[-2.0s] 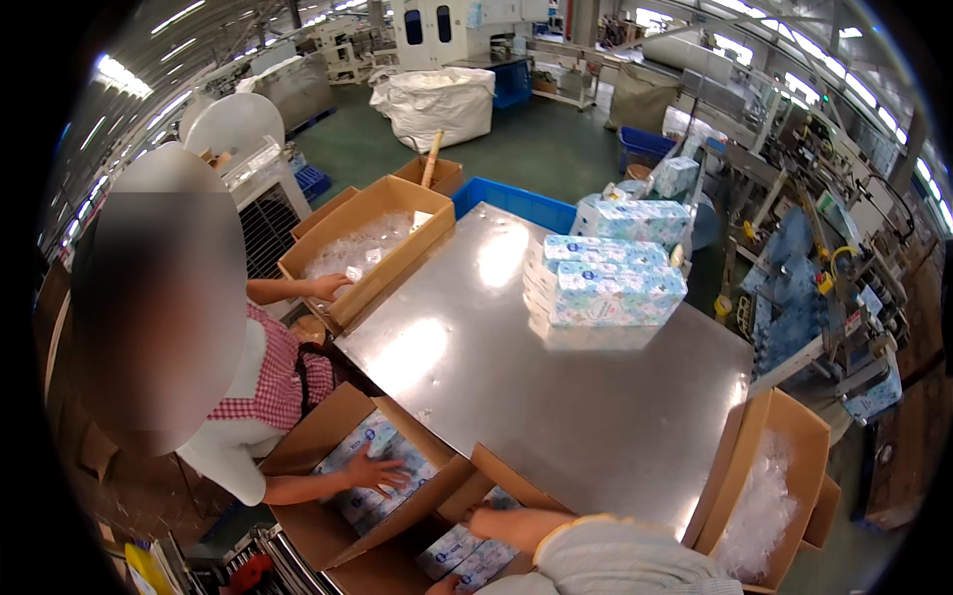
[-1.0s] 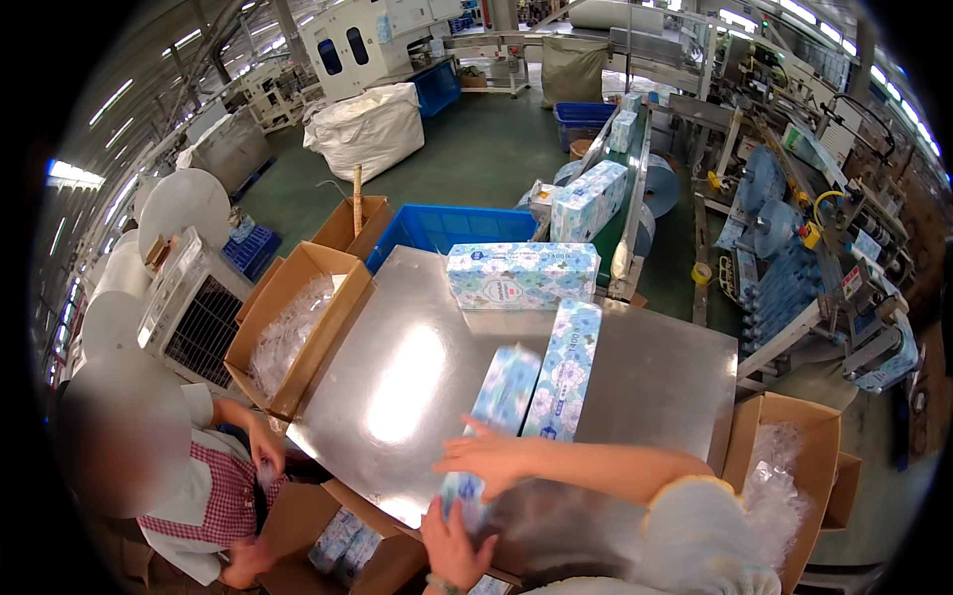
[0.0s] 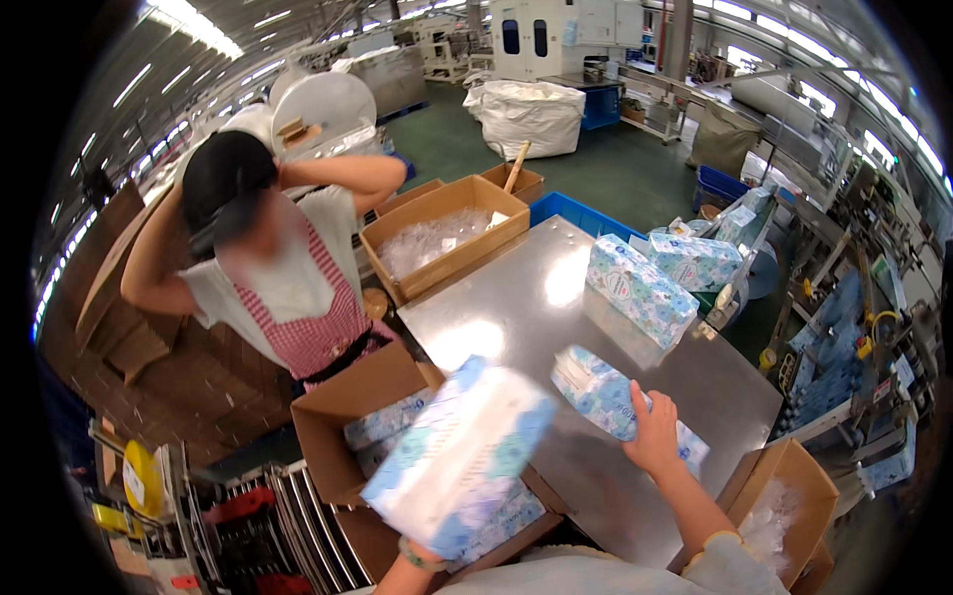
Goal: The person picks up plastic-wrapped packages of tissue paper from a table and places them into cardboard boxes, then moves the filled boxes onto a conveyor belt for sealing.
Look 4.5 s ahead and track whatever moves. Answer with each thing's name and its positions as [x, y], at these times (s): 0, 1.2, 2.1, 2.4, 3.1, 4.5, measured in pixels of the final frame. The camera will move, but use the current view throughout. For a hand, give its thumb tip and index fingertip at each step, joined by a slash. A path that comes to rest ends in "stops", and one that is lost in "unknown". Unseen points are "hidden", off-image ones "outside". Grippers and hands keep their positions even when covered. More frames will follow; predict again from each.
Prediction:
blue floral tissue pack: [459, 454] [445, 485] [459, 484] stops
blue floral tissue pack: [625, 408] [481, 538] stops
small clear plastic packet: hidden hidden hidden hidden [506, 513] [455, 496]
left hand: [475, 507]/[460, 470] [464, 525]/[445, 491] [484, 516]/[480, 503] [474, 521]/[471, 508] [495, 513]/[507, 510] [464, 503]/[464, 497]
right hand: [624, 432]/[640, 383] [517, 475]/[511, 466] [745, 539]/[754, 540] [755, 524]/[762, 526] [497, 517]/[497, 496] [678, 391]/[673, 363]

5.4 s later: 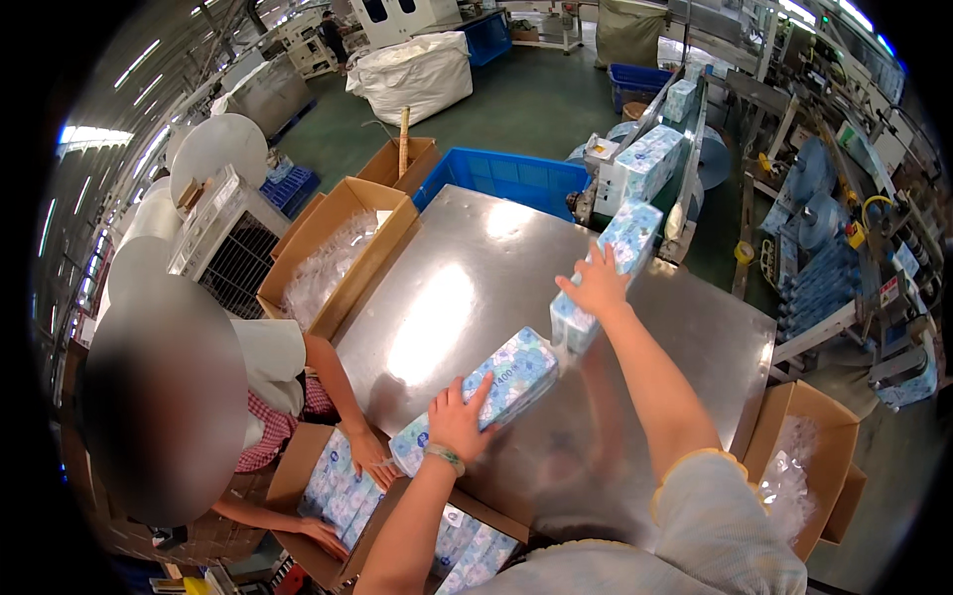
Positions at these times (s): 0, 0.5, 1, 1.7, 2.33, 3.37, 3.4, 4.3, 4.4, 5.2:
cardboard box: [465, 547] [465, 547] [465, 547] [465, 547] [465, 547] [426, 567] [422, 571] outside outside outside
blue floral tissue pack: [479, 399] [479, 424] [365, 573] [480, 571] [478, 583] [466, 580] [466, 580] [466, 580] hidden hidden
blue floral tissue pack: [609, 271] [633, 426] [533, 494] outside outside [405, 540] [405, 540] [405, 540] [405, 540] hidden
left hand: [493, 427]/[488, 375] [449, 468]/[391, 451] [419, 594]/[360, 580] [465, 568]/[435, 550] [458, 584]/[421, 561] outside outside outside outside outside/[322, 592]
right hand: [564, 283]/[580, 272] [613, 447]/[624, 412] [579, 450]/[574, 421] outside/[384, 588] outside [444, 502]/[437, 480] [456, 494]/[449, 470] outside/[365, 582] outside/[361, 574] [353, 579]/[367, 577]

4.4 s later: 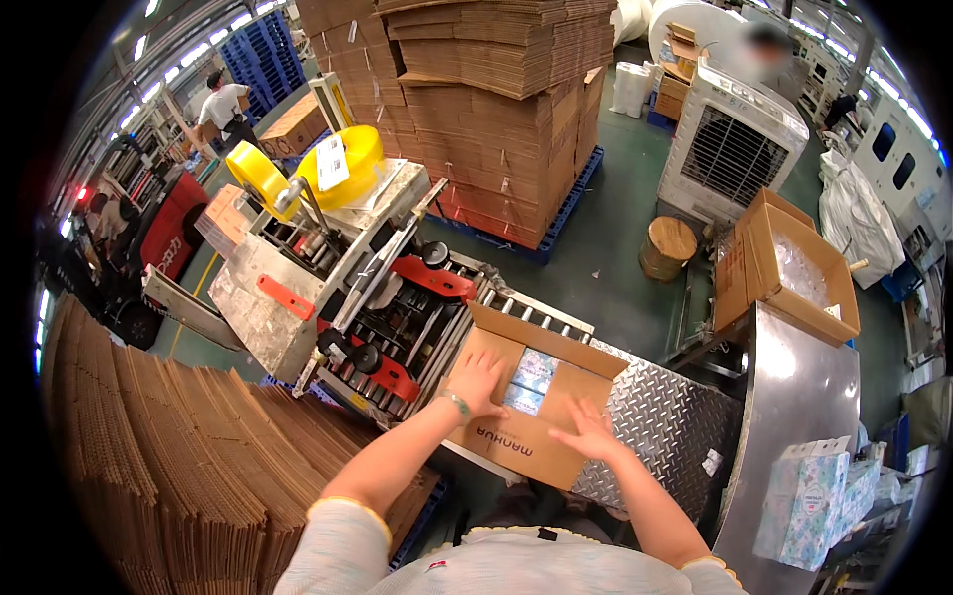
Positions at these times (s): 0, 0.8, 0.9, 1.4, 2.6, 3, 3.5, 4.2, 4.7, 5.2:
cardboard box: [532, 399] [501, 362] [488, 347] [423, 309] [405, 506] hidden hidden hidden hidden hidden
cardboard box: hidden hidden hidden hidden hidden hidden [615, 474] [717, 500] [704, 497] [663, 475]
left hand: [501, 418]/[504, 368] [510, 385]/[503, 350] [500, 368]/[488, 335] [455, 346]/[442, 318] unknown
right hand: [551, 437]/[568, 400] [559, 393]/[547, 399] [552, 365]/[547, 367] [479, 322]/[499, 316] [607, 430]/[605, 428] [670, 523]/[709, 459] [696, 520]/[700, 507] [778, 482]/[779, 466] [744, 446]/[750, 430] [741, 423]/[737, 411]

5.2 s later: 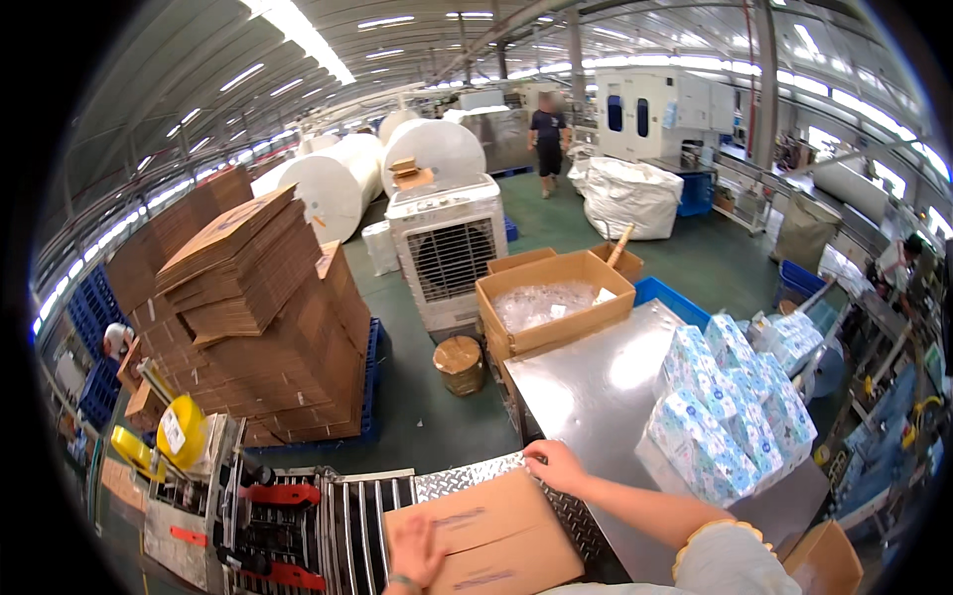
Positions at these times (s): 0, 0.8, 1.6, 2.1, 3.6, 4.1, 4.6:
cardboard box: [484, 538] [515, 516] [530, 513] stops
blue floral tissue pack: [700, 446] [700, 446] [672, 435] [637, 418] [556, 562] [558, 559] hidden
blue floral tissue pack: [694, 372] [694, 372] [694, 372] [687, 384] [515, 506] [538, 536] [538, 536]
blue floral tissue pack: hidden [744, 429] [744, 429] [744, 429] [744, 429] [744, 429] [695, 454]
left hand: [448, 549]/[431, 520] [449, 541]/[443, 532] [620, 485]/[644, 450] [586, 450]/[598, 414] [527, 583]/[532, 561] [516, 573]/[512, 559] [692, 468]/[681, 438]
right hand: [521, 462]/[522, 454] [513, 528]/[520, 517] [678, 487]/[692, 448] [690, 431]/[700, 400] [529, 523]/[497, 499] [560, 499]/[555, 490] [703, 465]/[724, 444]

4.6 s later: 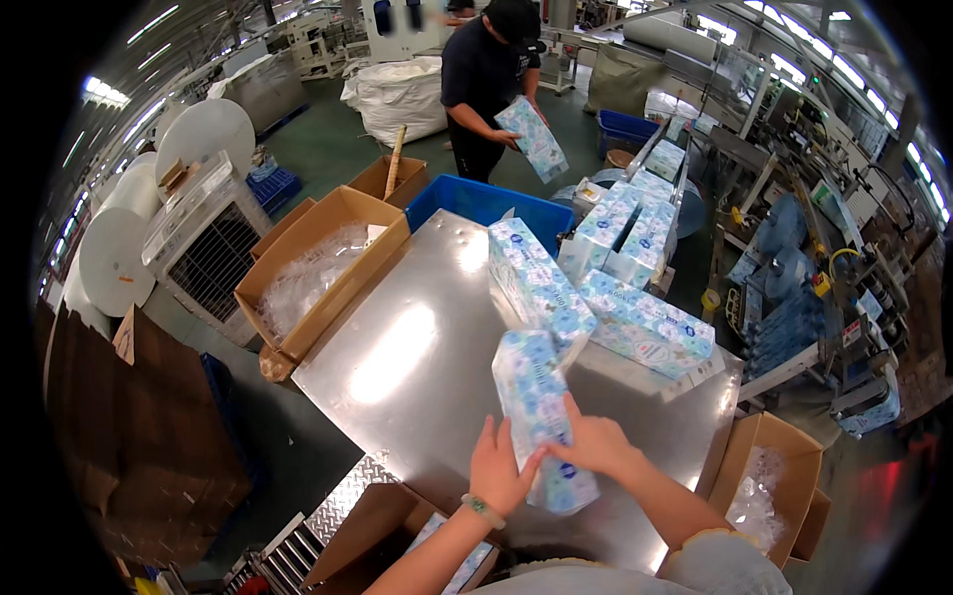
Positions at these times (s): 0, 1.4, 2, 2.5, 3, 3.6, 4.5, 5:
cardboard box: [402, 547] [402, 547] [402, 547] [402, 547] [402, 547] [402, 547] [415, 581] [399, 585]
blue floral tissue pack: [541, 419] [473, 571] [470, 581] [455, 579] [455, 579] hidden hidden hidden
blue floral tissue pack: [539, 286] [400, 568] [400, 542] [406, 526] stops
blue floral tissue pack: hidden [503, 416] [503, 416] [503, 416] [524, 393] [474, 443] [299, 563] [423, 551]
blue floral tissue pack: hidden [563, 428] [563, 428] [563, 428] [563, 428] [563, 428] [563, 428] [484, 512]
left hand: [539, 455]/[507, 421] outside/[452, 572] outside/[432, 583] [438, 555]/[427, 547] [543, 456]/[531, 427] [473, 474]/[430, 422] outside [438, 584]/[402, 547]
right hand: [555, 438]/[575, 393] outside/[406, 587] [393, 566]/[380, 563] [732, 483]/[745, 482] [735, 529]/[740, 531] [739, 538]/[739, 538] [440, 557]/[438, 525] [516, 549]/[510, 520]

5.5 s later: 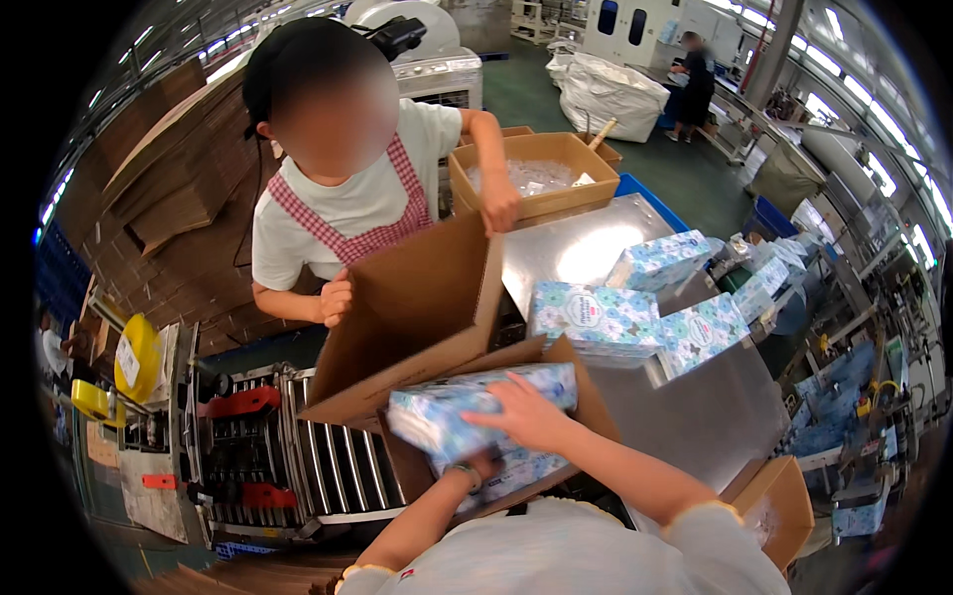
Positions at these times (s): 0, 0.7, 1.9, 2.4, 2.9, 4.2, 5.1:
cardboard box: [499, 431] [499, 431] [375, 474] [362, 476] [364, 485] [232, 443] [198, 506]
blue floral tissue pack: [499, 464] [488, 443] [392, 476] [392, 476] hidden hidden hidden
blue floral tissue pack: [479, 408] [385, 443] [385, 443] [385, 443] hidden hidden hidden
left hand: [502, 464]/[486, 423] [474, 443]/[465, 422] [320, 497]/[308, 483] [358, 504]/[335, 463] [381, 496]/[357, 475] [266, 472]/[247, 460] unknown
right hand: [510, 426]/[476, 418] [597, 345]/[600, 343] [450, 470]/[463, 441] [414, 491]/[401, 440] [431, 483]/[445, 479] [280, 424]/[299, 419] [401, 480]/[400, 482]

